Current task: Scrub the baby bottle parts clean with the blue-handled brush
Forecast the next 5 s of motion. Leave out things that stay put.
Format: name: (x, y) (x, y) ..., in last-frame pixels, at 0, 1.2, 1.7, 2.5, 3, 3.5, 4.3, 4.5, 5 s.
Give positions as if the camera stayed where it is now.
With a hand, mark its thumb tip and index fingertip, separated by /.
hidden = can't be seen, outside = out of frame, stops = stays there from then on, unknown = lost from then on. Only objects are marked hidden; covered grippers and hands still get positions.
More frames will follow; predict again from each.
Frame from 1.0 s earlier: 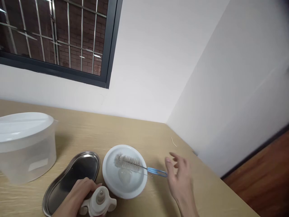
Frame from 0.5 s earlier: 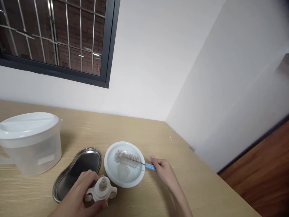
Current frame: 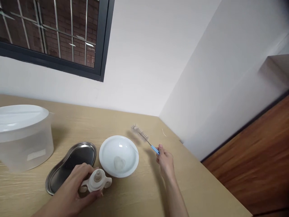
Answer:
blue-handled bottle brush: (146, 140) (147, 148) stops
thin wire straw brush: hidden (139, 169) (139, 169) (132, 159) (127, 152) (122, 154) (125, 153) stops
left hand: (101, 187)/(97, 179) (101, 189)/(97, 177) (103, 191)/(98, 179) (101, 191)/(98, 181) (101, 193)/(97, 184) (101, 195)/(97, 182) (93, 195)/(96, 181) (97, 194)/(96, 181) (96, 196)/(96, 180)
right hand: (160, 143)/(154, 150) (145, 170)/(147, 179) (147, 180)/(143, 177) (156, 173)/(155, 180) (144, 154)/(144, 159) (125, 162)/(126, 161) (94, 189)/(99, 178) (94, 192)/(93, 177) (96, 194)/(95, 157)

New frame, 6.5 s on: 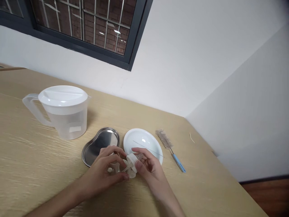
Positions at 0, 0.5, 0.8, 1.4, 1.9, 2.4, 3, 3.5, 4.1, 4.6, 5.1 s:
white screw collar ring: (132, 162) (134, 163) (139, 159) (163, 144) (174, 144) (175, 142) (166, 143) (152, 145) (147, 142) (146, 144) (155, 144)
clear silicone nipple: (138, 157) (140, 157) (145, 155) hidden hidden (181, 146) (172, 146) (155, 146) (152, 143) (155, 148) (161, 147)
bottle straw with disc and weighted ball: (130, 172) (127, 171) (128, 169) (112, 156) (136, 135) (142, 142) (156, 157) hidden hidden hidden hidden
left hand: (126, 174)/(125, 170) (126, 173)/(121, 177) (125, 173)/(120, 177) (121, 156)/(113, 155) (137, 133)/(129, 131) (143, 139)/(136, 137) (146, 122)/(136, 131) (148, 150)/(153, 141) (147, 149)/(150, 133) (146, 153)/(150, 136) (152, 153)/(155, 138)
right hand: (136, 160)/(131, 150) (139, 161)/(132, 151) (144, 154)/(136, 150) (172, 142)/(161, 141) (183, 142)/(172, 139) (182, 142)/(173, 137) (167, 143)/(170, 136) (149, 150)/(159, 139) (163, 153)/(170, 144) (164, 154)/(166, 147) (178, 150)/(160, 142)

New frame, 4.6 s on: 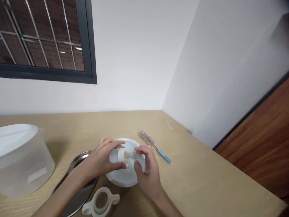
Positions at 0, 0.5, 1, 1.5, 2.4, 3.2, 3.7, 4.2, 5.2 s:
white screw collar ring: (122, 155) (126, 152) (124, 151) (123, 153) (123, 158) (123, 162) (122, 162) (122, 162) (123, 155)
clear silicone nipple: (129, 155) (132, 152) (132, 151) (131, 153) (130, 161) (129, 164) (129, 165) (128, 164) (129, 156)
left hand: (123, 165)/(124, 144) (127, 162)/(127, 145) (128, 162)/(126, 145) (126, 159)/(128, 148) (126, 164)/(128, 158) (126, 170)/(124, 168) (125, 172)/(127, 166) (124, 173)/(127, 166) (125, 164)/(126, 151)
right hand: (136, 158)/(136, 150) (142, 150)/(130, 149) (140, 152)/(140, 146) (134, 157)/(137, 150) (129, 167)/(133, 157) (129, 172)/(131, 160) (129, 171)/(130, 161) (128, 170)/(130, 161) (130, 161)/(133, 152)

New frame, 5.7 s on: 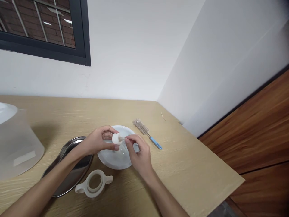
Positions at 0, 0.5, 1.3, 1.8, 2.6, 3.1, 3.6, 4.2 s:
white screw collar ring: (116, 139) (117, 141) (111, 139) (113, 133) (108, 133) (108, 132) (108, 132) (108, 141)
clear silicone nipple: (122, 139) (113, 142) (105, 139) (111, 149) stops
left hand: (119, 149)/(118, 136) (121, 151)/(120, 137) (114, 145)/(113, 135) (116, 139)/(114, 129) (112, 139)/(110, 129) (111, 137)/(111, 127) (109, 137)/(112, 128) (108, 140)/(113, 133)
right hand: (128, 140)/(125, 141) (124, 143)/(120, 144) (131, 140)/(126, 136) (131, 138)/(130, 135) (135, 138)/(132, 135) stops

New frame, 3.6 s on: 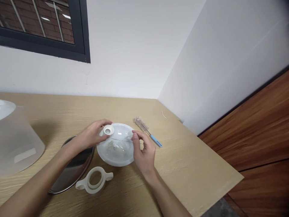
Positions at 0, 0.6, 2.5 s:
white screw collar ring: (108, 130) (108, 138) (115, 162)
right hand: (136, 136)/(132, 133) (136, 136)/(132, 134) (156, 146)/(158, 162)

